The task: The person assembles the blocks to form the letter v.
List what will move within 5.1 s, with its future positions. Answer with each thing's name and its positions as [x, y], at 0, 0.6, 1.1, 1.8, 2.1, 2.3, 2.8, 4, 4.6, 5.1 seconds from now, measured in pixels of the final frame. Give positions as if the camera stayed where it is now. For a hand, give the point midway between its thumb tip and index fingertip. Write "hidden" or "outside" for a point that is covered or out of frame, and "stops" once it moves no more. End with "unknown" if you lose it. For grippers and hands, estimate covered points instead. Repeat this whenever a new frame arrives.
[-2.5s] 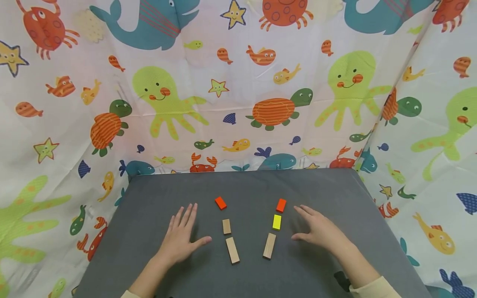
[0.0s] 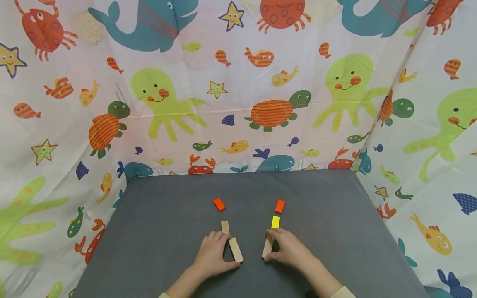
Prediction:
long wooden block: [236, 250] [242, 245] stops
left hand: [238, 249] [245, 245] stops
right hand: [267, 244] [266, 246] [267, 245] [262, 242] [260, 243] [260, 243] [260, 242] [266, 223] [272, 220] [277, 219]

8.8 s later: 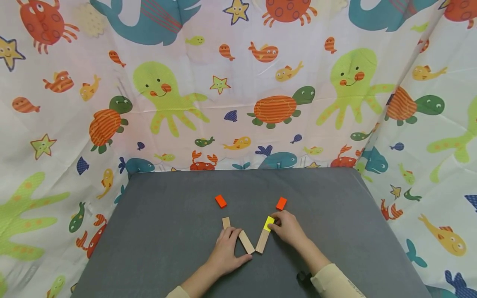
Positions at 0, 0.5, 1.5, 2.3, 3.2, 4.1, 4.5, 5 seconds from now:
small red-orange block: [281, 204] [281, 204] [281, 202] [281, 203] [277, 204] [274, 208] stops
right hand: [270, 222] [274, 215] [282, 201] [281, 203] [278, 204] [275, 208] stops

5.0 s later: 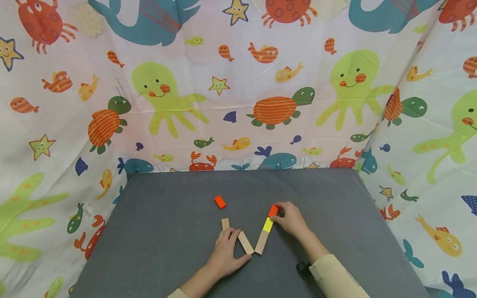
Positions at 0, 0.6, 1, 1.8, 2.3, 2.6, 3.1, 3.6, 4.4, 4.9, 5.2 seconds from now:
short wooden block: [225, 223] [225, 223] [225, 223] [225, 223] [225, 223] [225, 223] [226, 226] [227, 226] [232, 224] stops
left hand: [249, 241] [248, 241] [248, 241] [244, 231] [228, 220] [226, 220] [228, 225] [229, 225] [235, 224] stops

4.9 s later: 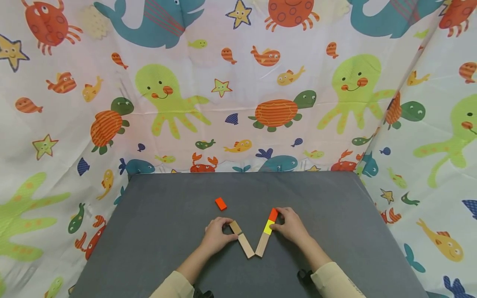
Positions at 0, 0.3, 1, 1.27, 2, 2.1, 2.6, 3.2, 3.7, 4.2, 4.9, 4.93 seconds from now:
left hand: [238, 228] [238, 227] [238, 225] [238, 225] [228, 210] [227, 208] [223, 202] [225, 202] [224, 204] [226, 206] [228, 211] [229, 211]

